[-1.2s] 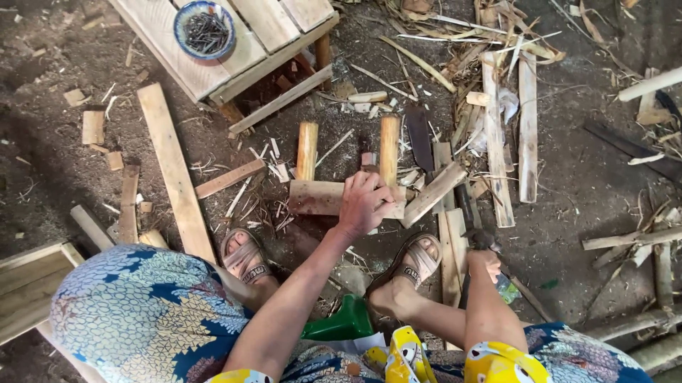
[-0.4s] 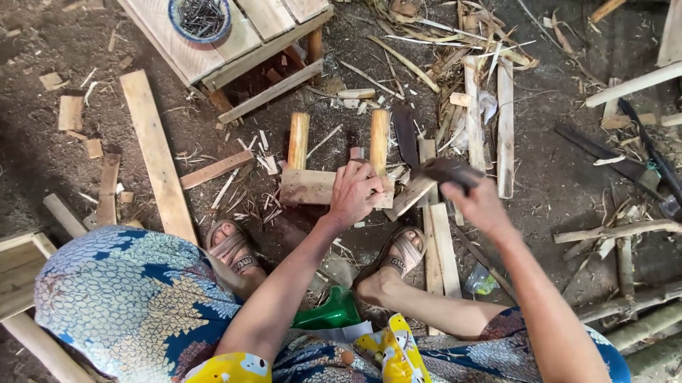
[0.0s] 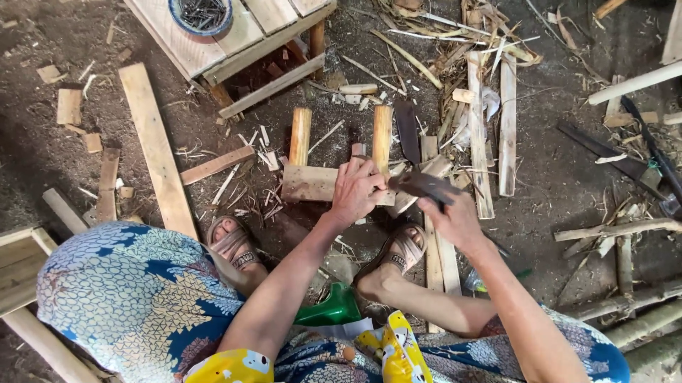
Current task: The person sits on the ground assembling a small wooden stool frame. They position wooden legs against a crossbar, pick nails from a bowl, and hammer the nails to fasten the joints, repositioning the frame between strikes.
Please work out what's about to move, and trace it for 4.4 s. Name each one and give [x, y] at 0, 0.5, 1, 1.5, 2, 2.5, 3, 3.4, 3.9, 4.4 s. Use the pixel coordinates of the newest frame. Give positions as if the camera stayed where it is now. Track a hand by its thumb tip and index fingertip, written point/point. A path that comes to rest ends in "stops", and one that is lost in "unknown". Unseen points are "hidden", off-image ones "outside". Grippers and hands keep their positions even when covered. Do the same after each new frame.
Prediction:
claw hammer: [428, 191] [427, 188] [435, 184] [420, 189] [442, 184] [438, 188] [431, 191] [451, 181] [464, 174] [440, 208]
left hand: [384, 189]/[378, 187] [382, 190]/[377, 190] [384, 192]/[381, 187] [382, 192]/[376, 188] [377, 183]/[376, 174] stops
right hand: [417, 198]/[424, 202] [413, 195]/[416, 194] [419, 188]/[422, 196] [409, 193]/[414, 197] [427, 190]/[431, 192] [420, 192]/[430, 208] [418, 195]/[428, 203] [436, 193]/[437, 206] [451, 176]/[444, 195] [431, 211]/[443, 213]

